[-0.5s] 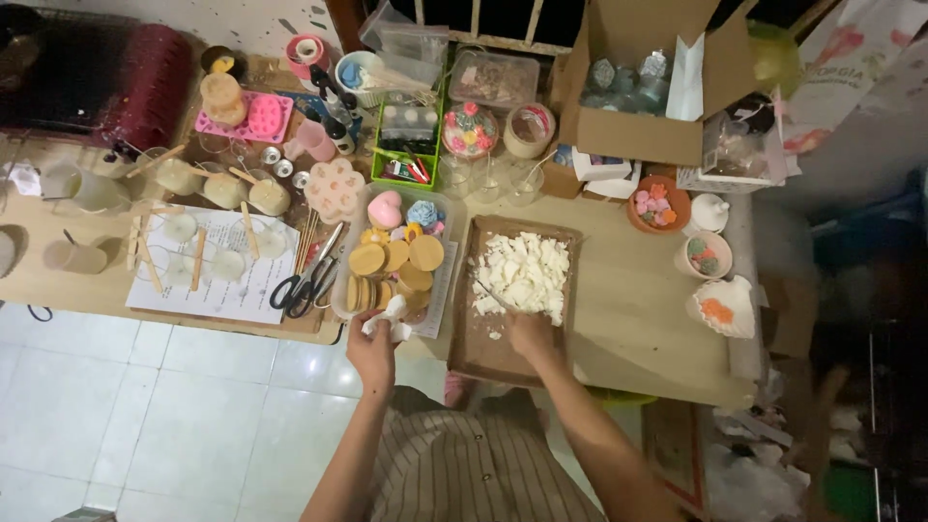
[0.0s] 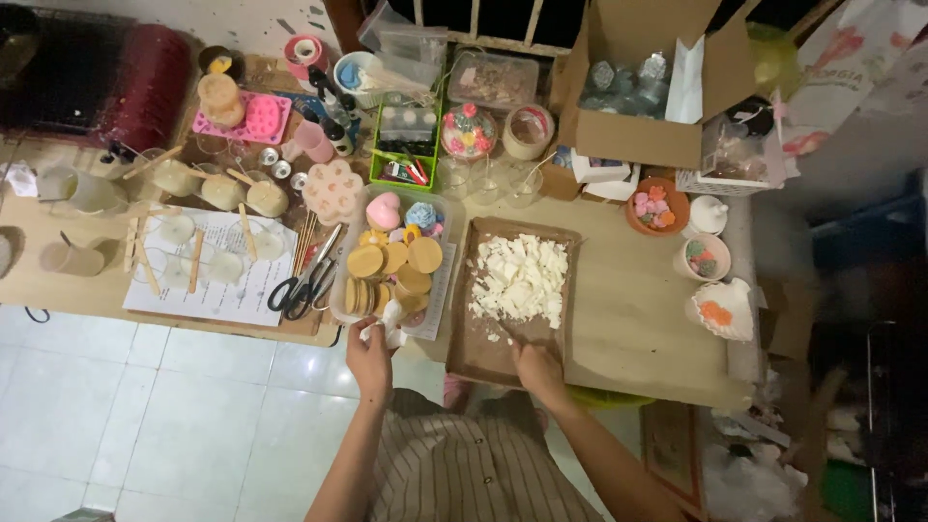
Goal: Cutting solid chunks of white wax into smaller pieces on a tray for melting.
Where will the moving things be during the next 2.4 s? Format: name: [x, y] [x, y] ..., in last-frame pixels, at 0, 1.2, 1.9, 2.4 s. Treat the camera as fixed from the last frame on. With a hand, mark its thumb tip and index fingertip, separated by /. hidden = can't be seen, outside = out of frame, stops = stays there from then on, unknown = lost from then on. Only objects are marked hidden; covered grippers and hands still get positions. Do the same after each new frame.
small metal knife: [505, 328] [510, 314] [510, 340] [543, 284]
crumpled white tissue: [387, 323] [364, 340] [358, 342] [350, 354]
left hand: [377, 324]/[376, 321] [351, 336]/[352, 336] [343, 341]/[344, 340] [333, 355]/[335, 351]
right hand: [514, 342]/[521, 352] [518, 330]/[519, 353] [517, 347]/[530, 361] [561, 301]/[561, 313]

